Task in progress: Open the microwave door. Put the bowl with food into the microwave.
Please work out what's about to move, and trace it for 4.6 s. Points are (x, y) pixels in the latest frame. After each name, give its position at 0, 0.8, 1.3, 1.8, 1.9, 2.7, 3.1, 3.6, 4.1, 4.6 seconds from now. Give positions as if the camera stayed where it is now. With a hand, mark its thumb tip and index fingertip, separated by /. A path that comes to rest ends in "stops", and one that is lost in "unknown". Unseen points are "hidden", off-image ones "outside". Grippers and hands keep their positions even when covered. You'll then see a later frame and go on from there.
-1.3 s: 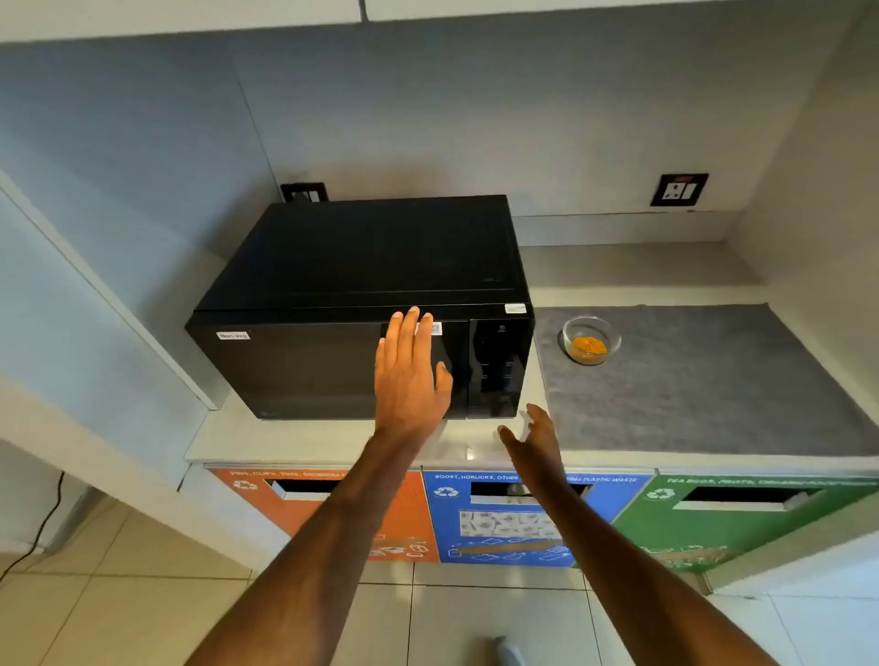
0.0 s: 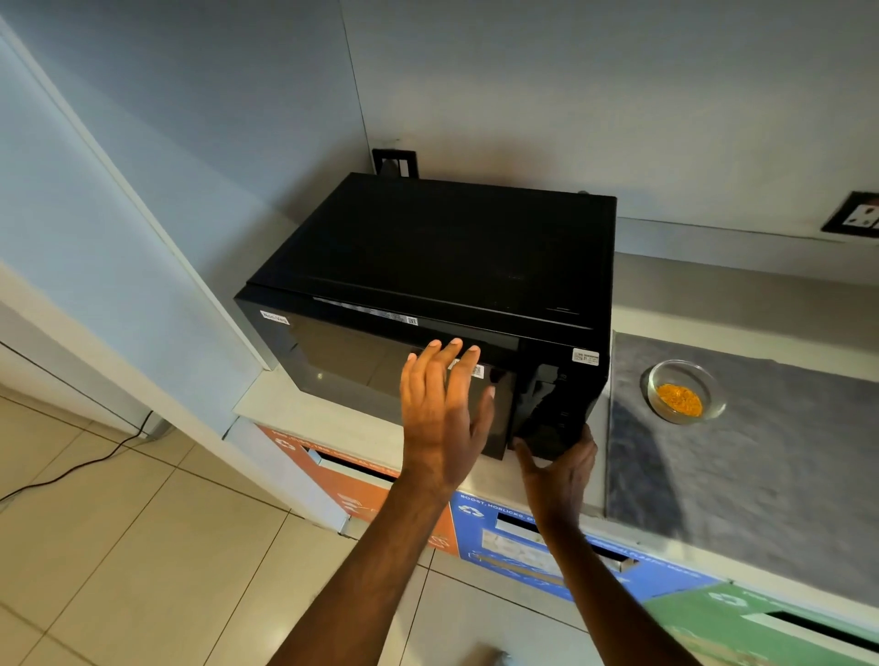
black microwave door: (374, 368) (334, 414) (251, 416) (237, 394) (236, 392) (221, 419) stops
glass bowl with orange food: (683, 393) (683, 393) (683, 393) (683, 393) (683, 393) (683, 393) (683, 393) (684, 393) (680, 458) (562, 535)
left hand: (485, 385)/(466, 350) (320, 475)/(320, 491) (164, 547)/(141, 500) (143, 522)/(100, 483) (153, 520)/(107, 479) (641, 502)/(624, 479) (672, 414)/(676, 415) (674, 398)/(668, 382) (658, 457)/(655, 442) (527, 525)/(525, 508)
right hand: (519, 443)/(576, 419) (535, 401)/(549, 355) (531, 413)/(548, 361) (528, 423)/(544, 359) (528, 423)/(545, 359) (700, 493)/(714, 470) (747, 432)/(752, 418) (735, 402)/(725, 393) (716, 481)/(726, 467) (581, 551)/(572, 544)

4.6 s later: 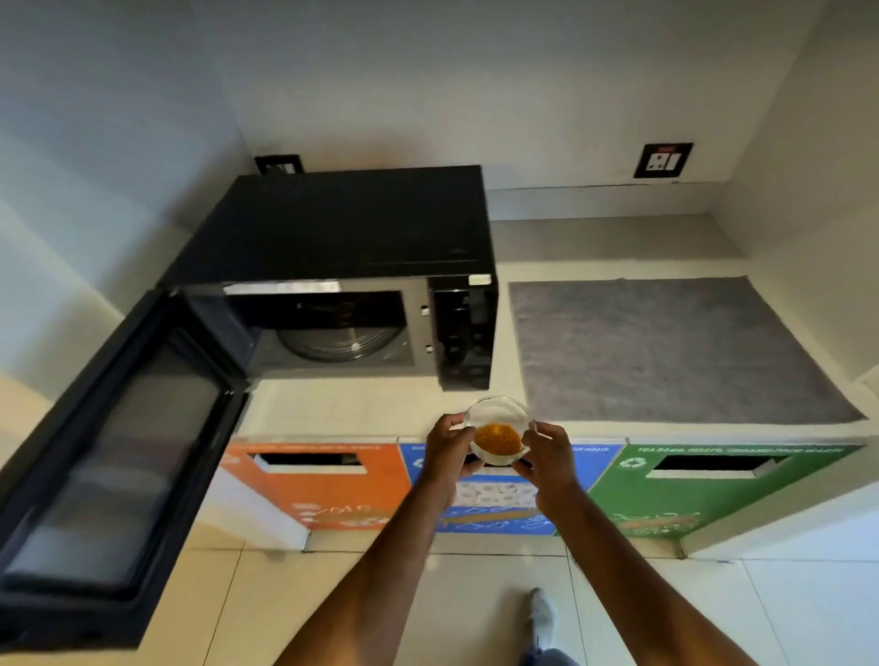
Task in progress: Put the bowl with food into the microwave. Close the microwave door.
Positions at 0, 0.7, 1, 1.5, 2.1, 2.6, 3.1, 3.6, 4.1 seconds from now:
black microwave door: (117, 464) (117, 464) (117, 464) (117, 464) (117, 464) (117, 464) (117, 464) (117, 464) (193, 429)
glass bowl with orange food: (497, 431) (335, 380) (330, 337) (331, 317) (325, 311) (315, 314) stops
left hand: (469, 433)/(465, 423) (318, 384)/(316, 380) (317, 344)/(317, 338) (322, 315)/(319, 309) (324, 310)/(327, 306) (313, 338)/(302, 332) (274, 413)/(262, 403) (154, 434)/(116, 400) (166, 455)/(107, 424)
right hand: (514, 437)/(504, 430) (364, 380)/(364, 369) (356, 340)/(352, 331) (356, 316)/(357, 307) (354, 312)/(351, 304) (357, 337)/(371, 324) (374, 402)/(386, 384) (421, 323)/(434, 289) (443, 329)/(463, 279)

